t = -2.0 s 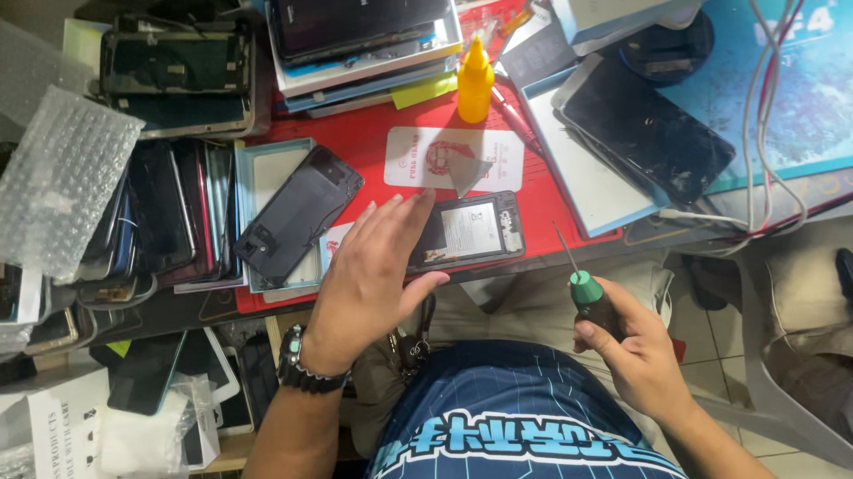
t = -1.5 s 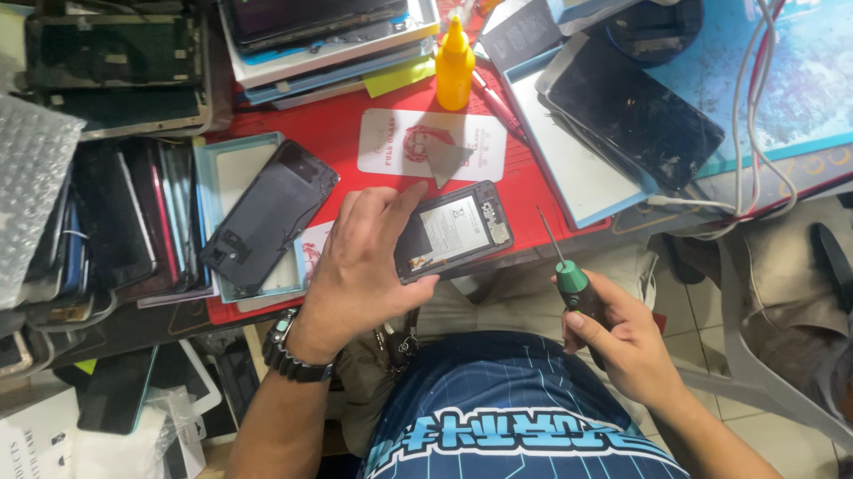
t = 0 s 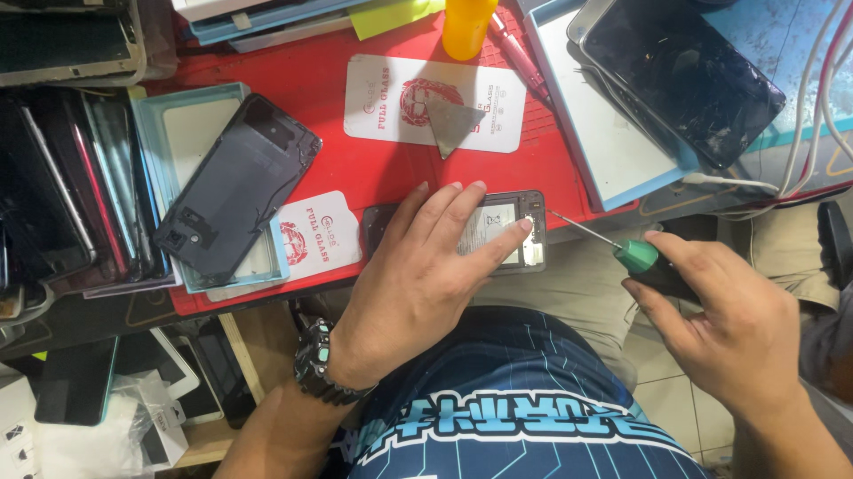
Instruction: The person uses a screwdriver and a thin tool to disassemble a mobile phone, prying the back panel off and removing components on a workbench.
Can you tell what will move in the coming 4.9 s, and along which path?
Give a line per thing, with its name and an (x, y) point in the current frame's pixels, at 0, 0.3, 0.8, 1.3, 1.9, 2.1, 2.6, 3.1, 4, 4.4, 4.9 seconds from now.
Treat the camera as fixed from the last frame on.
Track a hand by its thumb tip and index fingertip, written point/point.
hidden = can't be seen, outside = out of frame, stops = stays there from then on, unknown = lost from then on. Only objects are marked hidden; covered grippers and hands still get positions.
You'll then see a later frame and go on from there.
black and green electric screwdriver: (641, 258) (647, 254) (631, 254) (627, 258) (626, 251) (644, 247) (609, 281) (599, 301) (578, 363) (564, 381) (598, 353)
opened phone with exposed white battery: (456, 236) (458, 245) (457, 245) (458, 246) (453, 243) (448, 227) (439, 229) stops
left hand: (485, 269)/(524, 223) (471, 266)/(526, 237) (473, 266)/(524, 237) (475, 266)/(525, 238) (462, 268)/(514, 242) (462, 262)/(488, 228) (468, 323)/(461, 317) (441, 337)/(432, 346) (437, 377)/(429, 376) (454, 383)/(440, 374) (412, 375)/(397, 364)
right hand: (629, 283)/(653, 237) (643, 276)/(663, 226) (635, 277)/(643, 229) (626, 281)/(637, 234) (626, 282)/(642, 239) (630, 276)/(648, 239) (612, 313)/(609, 258) (607, 332)/(595, 276) (598, 387)/(564, 340) (584, 403)/(552, 365) (618, 379)/(580, 317)

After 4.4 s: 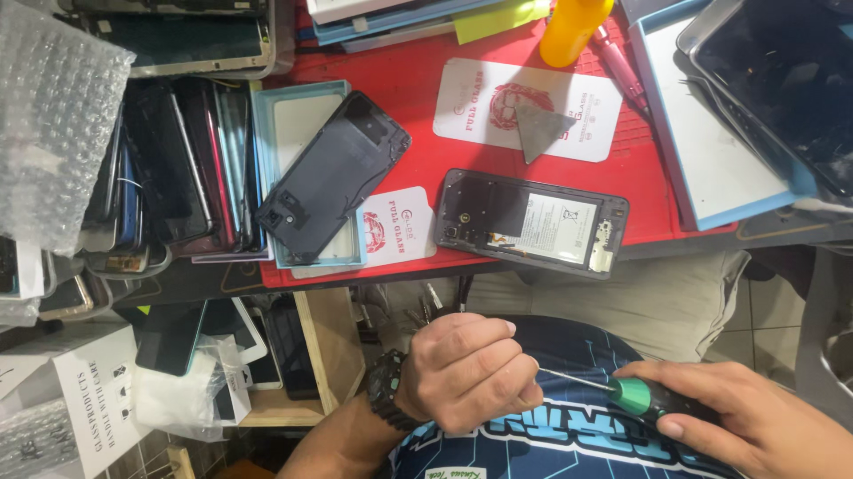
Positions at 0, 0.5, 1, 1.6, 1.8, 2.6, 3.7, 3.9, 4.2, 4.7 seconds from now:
black and green electric screwdriver: (634, 397) (679, 373) (696, 257) (668, 248) (661, 243) (624, 229) (622, 228) (622, 227) (636, 235) (641, 313)
left hand: (541, 368)/(527, 356) (496, 354)/(484, 340) (535, 295)/(540, 257) (535, 268)/(523, 205) (536, 268)/(524, 205) (531, 263)/(520, 203) (528, 267)/(514, 204) (530, 266)/(515, 204) (525, 266)/(506, 200) (501, 309)/(504, 305)
right hand: (657, 423)/(621, 379) (700, 403)/(662, 333) (699, 293)/(724, 246) (671, 286)/(690, 232) (667, 284)/(684, 229) (636, 270)/(652, 215) (630, 263)/(651, 216) (631, 264)/(651, 214) (642, 269)/(661, 217) (663, 348)/(646, 287)

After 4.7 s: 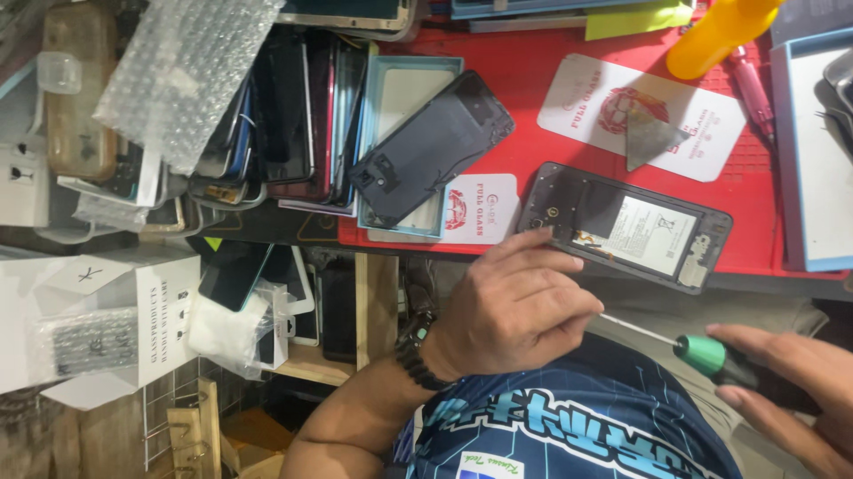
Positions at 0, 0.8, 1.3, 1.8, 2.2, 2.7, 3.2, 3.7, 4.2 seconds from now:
black and green electric screwdriver: (705, 354) (739, 404) (800, 369) (798, 369) (816, 366) (801, 368) (789, 354) (808, 365) (763, 331)
opened phone with exposed white battery: (624, 228) (624, 228) (624, 228) (624, 228) (624, 246) (629, 297) stops
left hand: (580, 312)/(590, 308) (544, 333)/(538, 328) (566, 316)/(583, 303) (586, 277)/(638, 147) (586, 286)/(631, 184) (619, 362)/(617, 244) (622, 366)/(613, 247) stops
right hand: (723, 394)/(716, 328) (764, 430)/(732, 381) (801, 397)/(820, 348) (803, 403)/(830, 350) (819, 399)/(850, 350) (795, 403)/(840, 361) (783, 389)/(822, 349) (803, 397)/(844, 355) (762, 371)/(794, 327)

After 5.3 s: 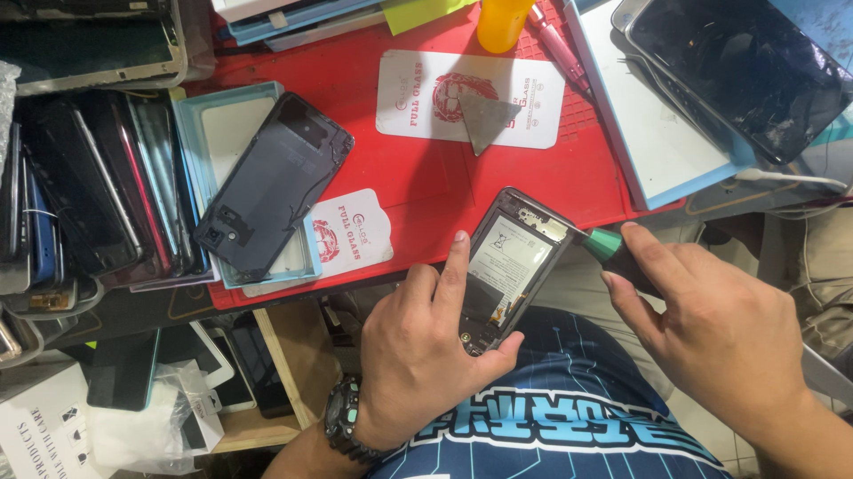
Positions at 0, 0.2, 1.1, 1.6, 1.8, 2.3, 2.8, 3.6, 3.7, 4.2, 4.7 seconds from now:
black and green electric screwdriver: (605, 245) (598, 253) (598, 247) (606, 240) (600, 243) (623, 236) (655, 253) (643, 254) (633, 293) (599, 353) (586, 357)
opened phone with exposed white battery: (502, 272) (502, 272) (501, 269) (500, 268) (499, 269) (481, 249) (476, 219) (472, 224) (452, 226) stops
right hand: (613, 282)/(629, 233) (608, 293)/(622, 239) (607, 286)/(622, 237) (613, 279)/(631, 231) (606, 280)/(625, 232) (625, 271)/(644, 226) (658, 286)/(678, 242) (648, 294)/(667, 237) (644, 327)/(640, 266) (626, 376)/(599, 332) (612, 377)/(582, 334)

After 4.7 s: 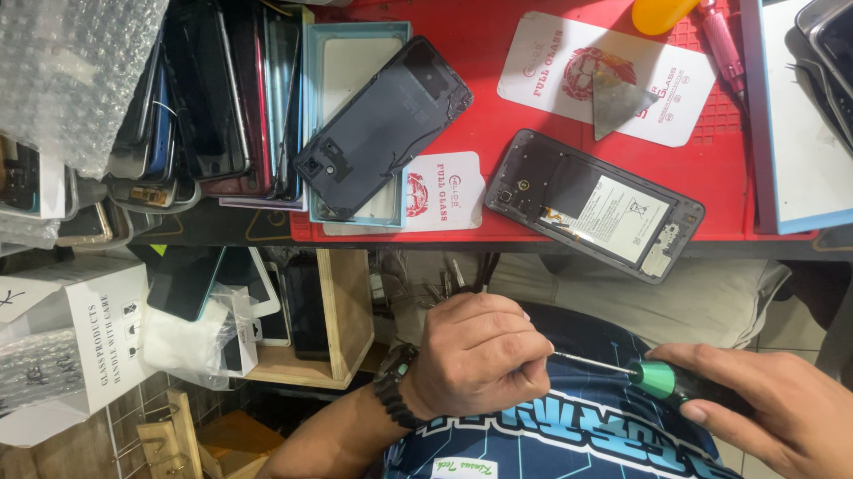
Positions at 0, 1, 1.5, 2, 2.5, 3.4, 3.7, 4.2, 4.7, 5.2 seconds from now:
black and green electric screwdriver: (657, 379) (620, 358) (654, 252) (661, 240) (657, 358) (620, 390) (633, 384) (616, 387) (604, 395) (613, 378)
dark grey phone back panel: (384, 126) (384, 126) (384, 126) (392, 112) (472, 263) (490, 321) (447, 300) (505, 339) (489, 327) (479, 313)
left hand: (533, 343)/(541, 343) (494, 328)/(498, 326) (498, 296)/(499, 281) (410, 143)/(371, 49) (464, 287)/(486, 254) (498, 375)/(495, 299) (457, 354)/(440, 287) (502, 385)/(507, 324) (491, 371)/(495, 320) (481, 361)/(482, 308)
right hand: (685, 406)/(656, 356) (635, 397)/(610, 328) (631, 273)/(708, 182) (631, 277)/(737, 183) (655, 387)/(673, 331) (622, 414)/(627, 371) (644, 410)/(644, 365) (631, 415)/(630, 372) (622, 416)/(614, 374) (621, 404)/(625, 359)

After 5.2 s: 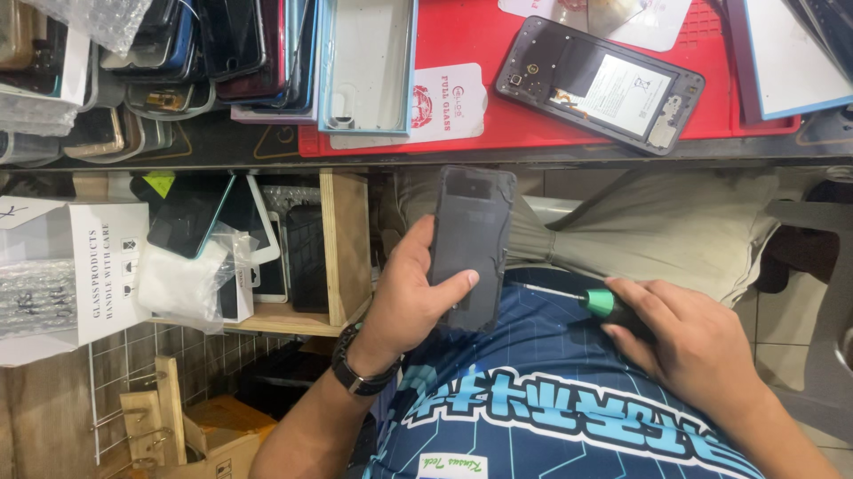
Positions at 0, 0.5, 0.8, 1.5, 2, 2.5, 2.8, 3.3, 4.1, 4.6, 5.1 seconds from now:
black and green electric screwdriver: (601, 303) (606, 291) (609, 284) (613, 295) (598, 300) (596, 307) (593, 309) (618, 295) (619, 299) (672, 274) (684, 187)
dark grey phone back panel: (471, 249) (477, 253) (479, 253) (485, 257) (494, 274) (486, 273) (491, 275) (493, 296) (487, 301) (494, 290) (523, 225)
left hand: (472, 276)/(474, 226) (478, 280)/(482, 226) (482, 280)/(483, 227) (488, 285)/(490, 230) (495, 298)/(502, 252) (486, 296)/(490, 239) (488, 296)/(496, 244) (481, 317)/(498, 259) (474, 322)/(494, 253) (480, 313)/(500, 244) (504, 331)/(586, 286)
right hand: (608, 330)/(612, 282) (616, 331)/(612, 278) (621, 323)/(615, 270) (615, 322)/(618, 278) (603, 328)/(610, 283) (605, 334)/(603, 288) (596, 335)/(600, 290) (619, 321)/(623, 278) (620, 326)/(625, 284) (665, 296)/(672, 263) (607, 239)/(640, 209)

